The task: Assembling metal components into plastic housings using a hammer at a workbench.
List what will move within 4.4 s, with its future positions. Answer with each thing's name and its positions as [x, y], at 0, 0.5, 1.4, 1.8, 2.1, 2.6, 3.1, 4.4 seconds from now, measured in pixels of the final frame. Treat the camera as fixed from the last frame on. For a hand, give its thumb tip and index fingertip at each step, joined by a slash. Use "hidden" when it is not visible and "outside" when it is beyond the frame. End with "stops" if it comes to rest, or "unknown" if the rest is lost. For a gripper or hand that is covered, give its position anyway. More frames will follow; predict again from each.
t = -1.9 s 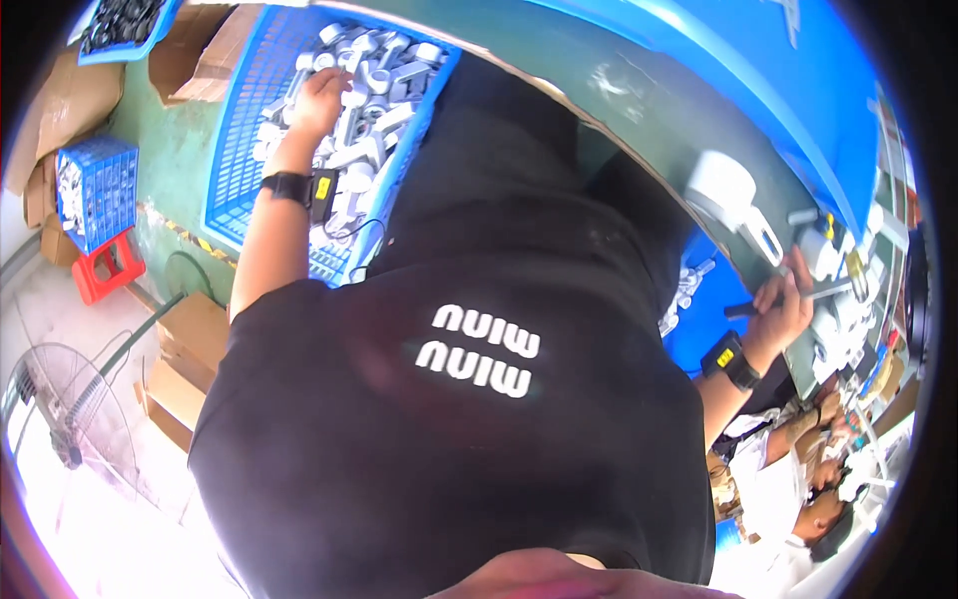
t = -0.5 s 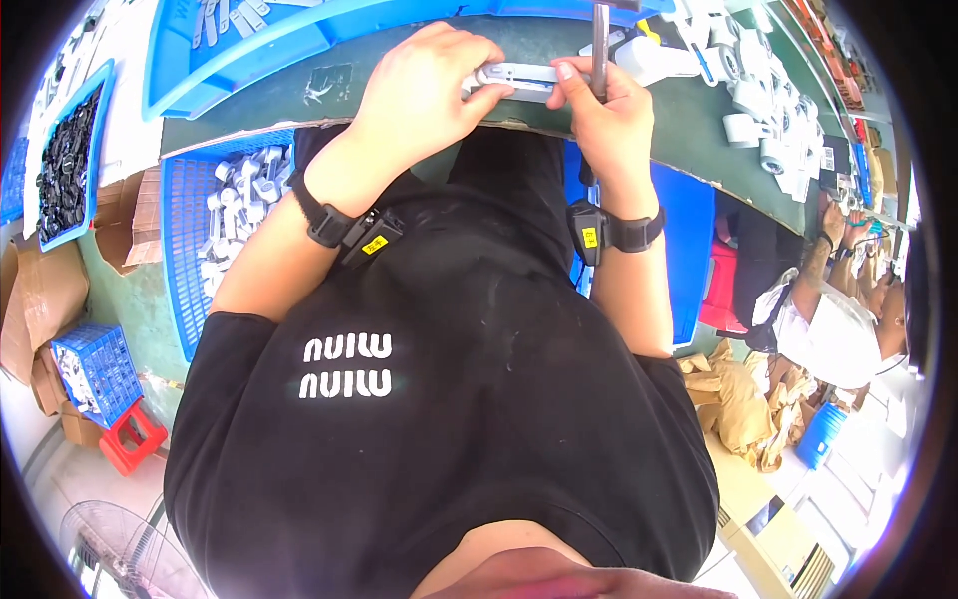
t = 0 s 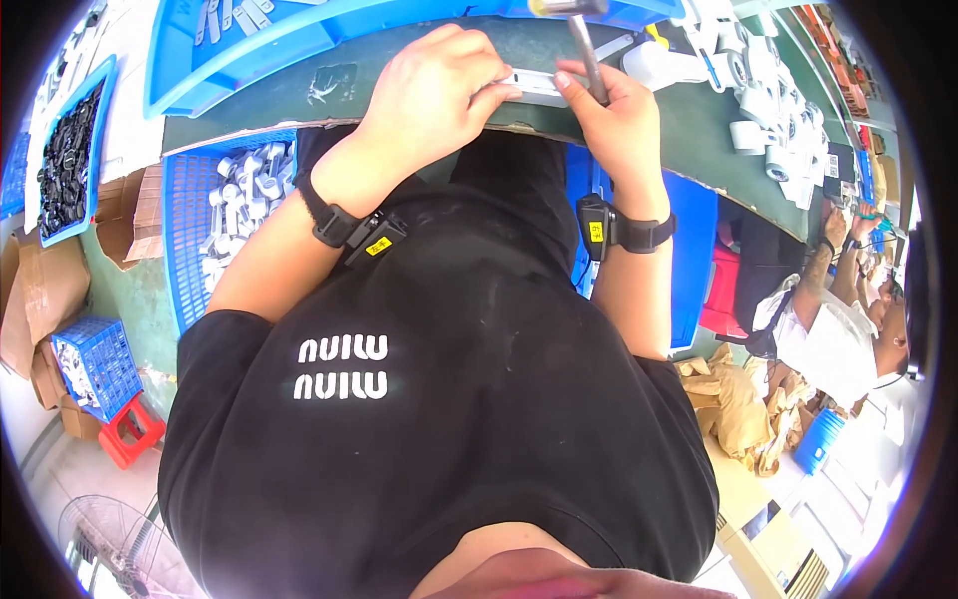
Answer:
small mallet with yellow and black head: [584, 42] [581, 44] [620, 59] [655, 124] [616, 115] [631, 131] [645, 101] [640, 89]
white plastic fan housing: [509, 85] [528, 83] [486, 76] [488, 75] [487, 76] [538, 86] [554, 85] hidden
flat gray cover strip: [531, 81] [541, 77] [565, 86] [565, 85] [563, 87] [532, 105] [528, 74] hidden
left hand: [505, 90]/[498, 75] [518, 82]/[519, 64] [526, 87]/[530, 87] [519, 83]/[529, 87] [527, 85]/[532, 82] [510, 117]/[546, 107] [496, 82]/[498, 74] [549, 89]/[550, 79]
right hand: [560, 76]/[564, 75] [557, 77]/[564, 83] [616, 98]/[601, 64] [638, 168]/[651, 121] [621, 162]/[625, 113] [627, 174]/[638, 127] [618, 154]/[627, 105] [630, 127]/[631, 89]

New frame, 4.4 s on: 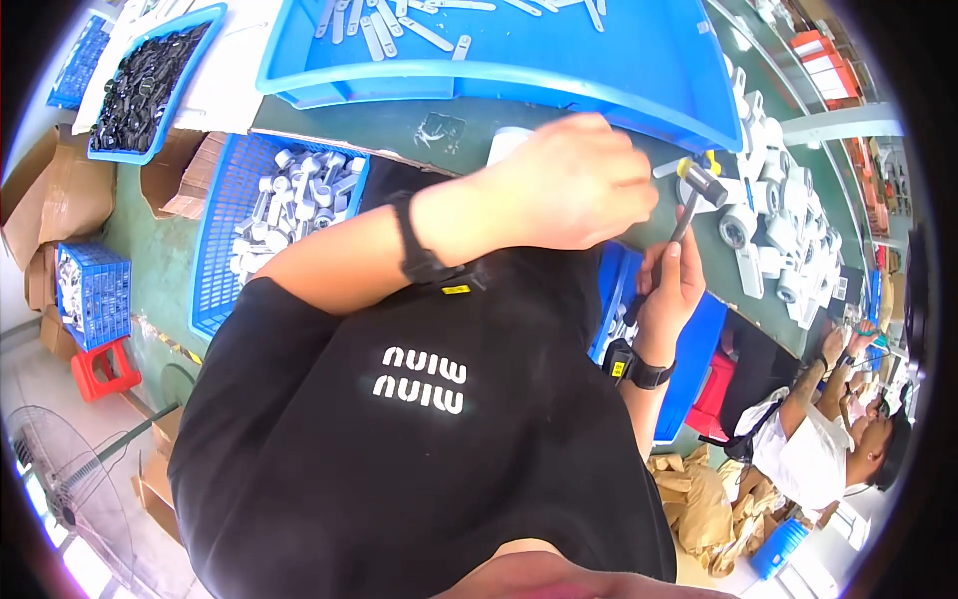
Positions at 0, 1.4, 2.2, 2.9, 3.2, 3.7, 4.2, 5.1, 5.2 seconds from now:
small mallet with yellow and black head: [689, 210] [701, 191] [671, 170] [646, 163] [655, 170] [705, 202] [689, 187] [697, 177] [693, 173]
white plastic fan housing: [516, 148] [593, 192] [567, 187] [578, 184] [575, 182] [575, 174] [486, 134] [528, 157] [528, 157]
flat gray cover strip: hidden [629, 189] [592, 181] [593, 182] [593, 181] [631, 186] [618, 185] hidden hidden
left hand: [623, 201]/[626, 193] [595, 186]/[603, 171] [569, 187]/[563, 166] [573, 188]/[564, 170] [574, 184]/[565, 167] [562, 179]/[574, 161] [462, 98]/[507, 85] outside outside
right hand: [672, 242]/[681, 208] [647, 198]/[644, 179] [624, 192]/[620, 183] [614, 193]/[610, 187] [617, 194]/[614, 187] [657, 204]/[654, 198] [650, 202]/[646, 201] [658, 189]/[652, 170] [656, 189]/[649, 170]

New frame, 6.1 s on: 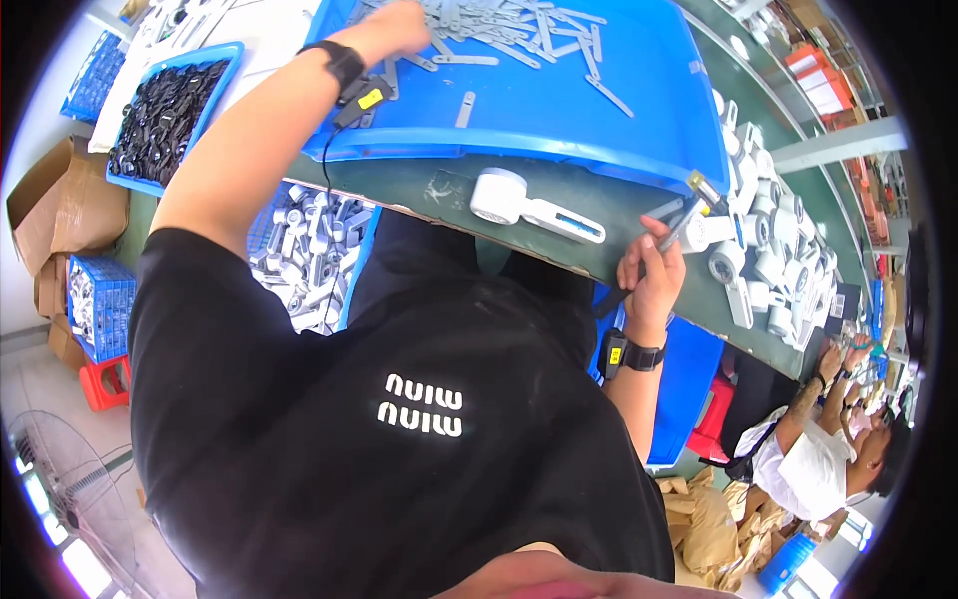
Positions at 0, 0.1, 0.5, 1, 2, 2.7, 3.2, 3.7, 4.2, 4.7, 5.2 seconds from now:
small mallet with yellow and black head: [684, 220] [682, 225] [658, 202] [663, 209] [622, 199] [623, 201] [631, 260] [666, 264] [650, 262] [686, 278] [634, 254]
white plastic fan housing: [528, 208] [528, 208] [568, 229] [548, 217] [557, 215] [528, 194] [526, 194] [530, 200] [603, 223] stops
flat gray cover strip: hidden hidden [584, 224] [574, 214] [574, 217] [588, 224] [589, 226] [593, 242] [590, 223] stops
left hand: [408, 31]/[400, 31] [408, 18]/[397, 18] [562, 219]/[556, 202] [550, 218]/[558, 190] [548, 216]/[547, 208] [562, 226]/[572, 222] [560, 222]/[569, 222] [566, 245]/[584, 236] [560, 228]/[578, 215] stops
right hand: [646, 235]/[642, 216] [641, 235]/[637, 217] [604, 225]/[601, 200] [613, 219]/[612, 224] [599, 224]/[600, 223] [608, 231]/[613, 217] [625, 307]/[644, 266] [646, 304]/[669, 268] [638, 308]/[659, 269] [643, 312]/[670, 273] [634, 301]/[653, 261]

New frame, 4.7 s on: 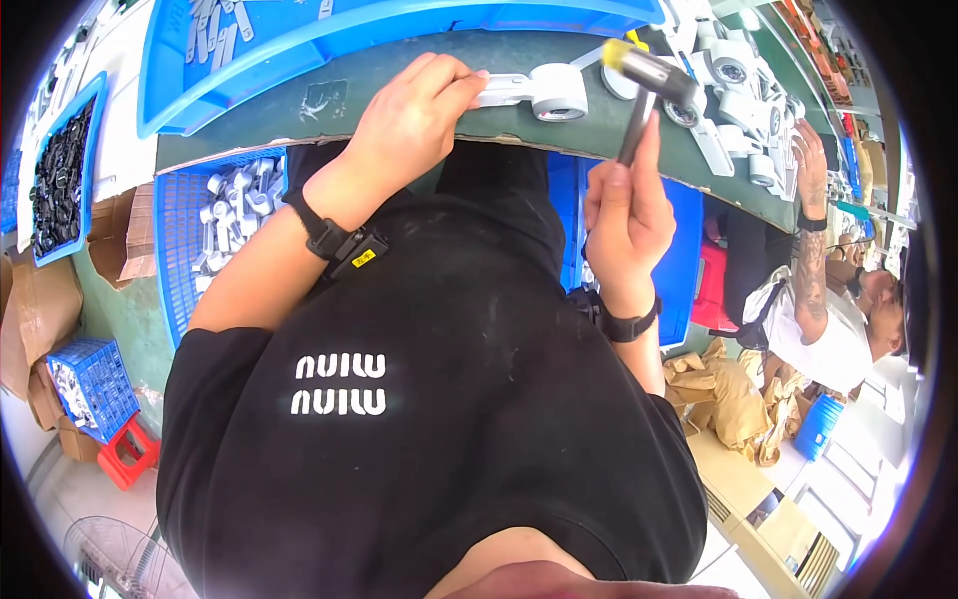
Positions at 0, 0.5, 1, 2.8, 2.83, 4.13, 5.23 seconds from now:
small mallet with yellow and black head: [641, 112] [565, 102] [647, 131] [650, 68] [623, 59] [605, 61] [605, 81]
white plastic fan housing: [528, 90] [524, 90] [525, 92] [211, 252] [195, 272] hidden hidden
white plastic fan housing: [629, 78] [629, 78] [629, 78] [615, 87] [591, 81] [427, 71] [457, 45]
left hand: [462, 99]/[483, 81] [463, 96]/[479, 78] [474, 99]/[474, 47] [198, 268]/[199, 270] [199, 279]/[196, 282] [387, 91]/[420, 49] [316, 17]/[319, 3]
right hand: [600, 166]/[618, 110] [585, 157]/[592, 103] [592, 166]/[611, 117] [572, 95]/[609, 98] [554, 102]/[594, 99] [565, 99]/[553, 84] [560, 108]/[553, 93]

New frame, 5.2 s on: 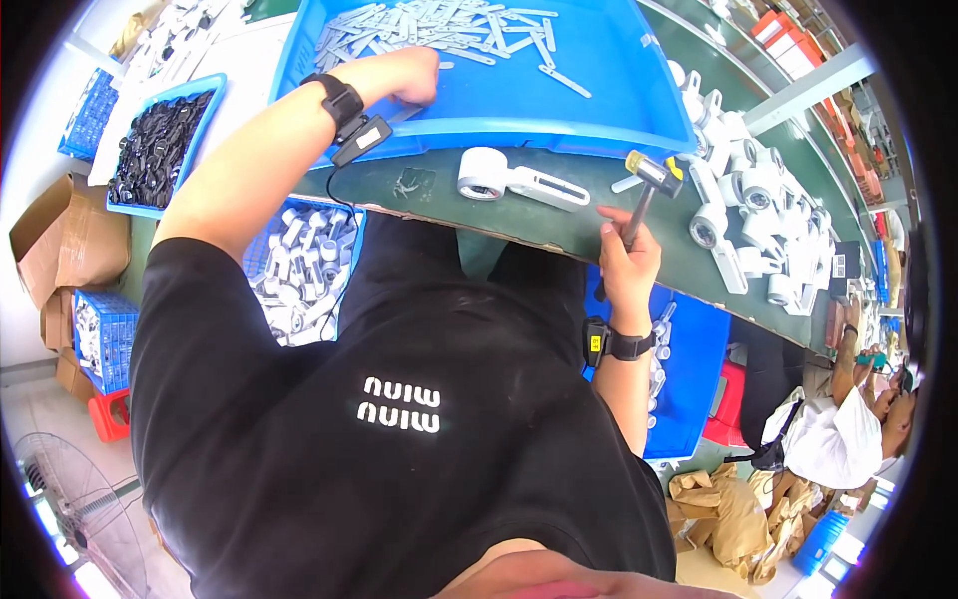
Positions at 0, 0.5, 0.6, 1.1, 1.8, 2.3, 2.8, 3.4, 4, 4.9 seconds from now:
small mallet with yellow and black head: [642, 205] [656, 189] [655, 175] [629, 163] [592, 159] [601, 161] [595, 161] [624, 226] [652, 221] [587, 212]
white plastic fan housing: [513, 180] [513, 180] [513, 180] [519, 182] [530, 186] [538, 190] [522, 184] [517, 181] [523, 202] [554, 183]
flat gray cover strip: hidden [574, 141] [583, 186] [551, 183] [553, 186] [558, 188] [567, 190] [568, 193] [583, 229] [540, 185]
left hand: [420, 103]/[424, 90] [525, 138]/[530, 125] [541, 185]/[549, 168] [532, 193]/[536, 154] [535, 192]/[527, 181] [536, 192]/[526, 182] [547, 197]/[545, 190] [544, 194]/[543, 190] [554, 219]/[563, 205] [519, 203]/[535, 184]
right hand: [602, 226]/[599, 213] [608, 207]/[597, 188] [615, 196]/[598, 176] [587, 185]/[587, 183] [571, 190]/[581, 187] [581, 192]/[584, 191] [579, 194]/[586, 187] [614, 273]/[629, 233] [629, 262]/[652, 223] [590, 258]/[596, 212]

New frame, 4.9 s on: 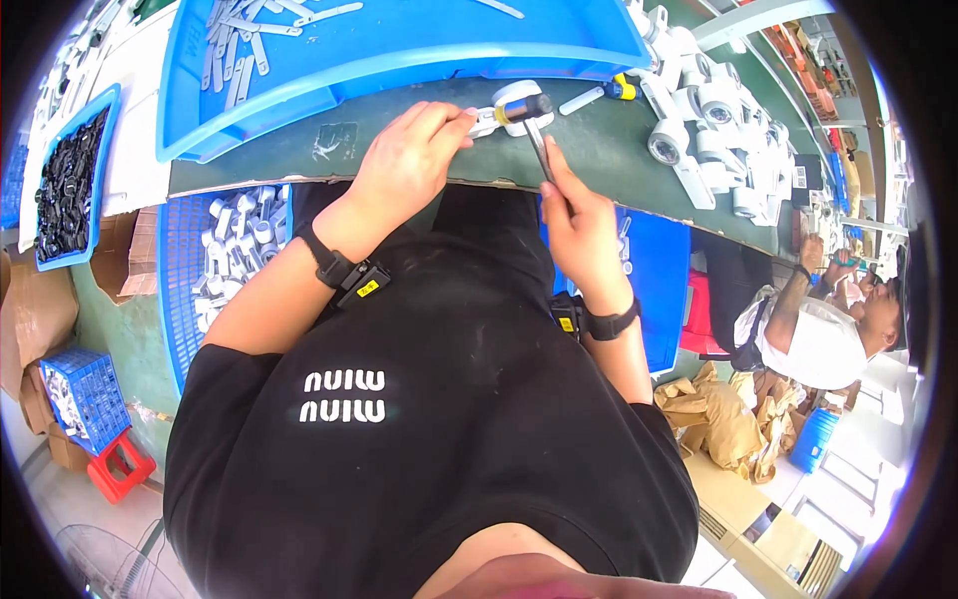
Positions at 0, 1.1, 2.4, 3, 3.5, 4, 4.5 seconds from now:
small mallet with yellow and black head: [536, 141] [580, 135] [595, 118] [591, 130] [606, 102] [536, 98] [530, 106]
white plastic fan housing: hidden hidden [446, 142] [446, 142] [462, 140] [459, 147] [470, 146]
flat gray cover strip: [479, 118] [458, 123] hidden hidden hidden hidden hidden
flat gray cover strip: hidden hidden hidden outside [517, 127] [490, 139] [494, 139]
left hand: [457, 141]/[473, 117] [471, 140]/[456, 96] outside outside [479, 139]/[478, 115] [473, 151]/[467, 132] [477, 149]/[469, 136]
right hand: [547, 190]/[547, 140] [549, 193]/[549, 144] [568, 156]/[581, 116] [562, 159]/[570, 124] [562, 129]/[547, 126] [517, 136]/[517, 142] [517, 141]/[525, 143]

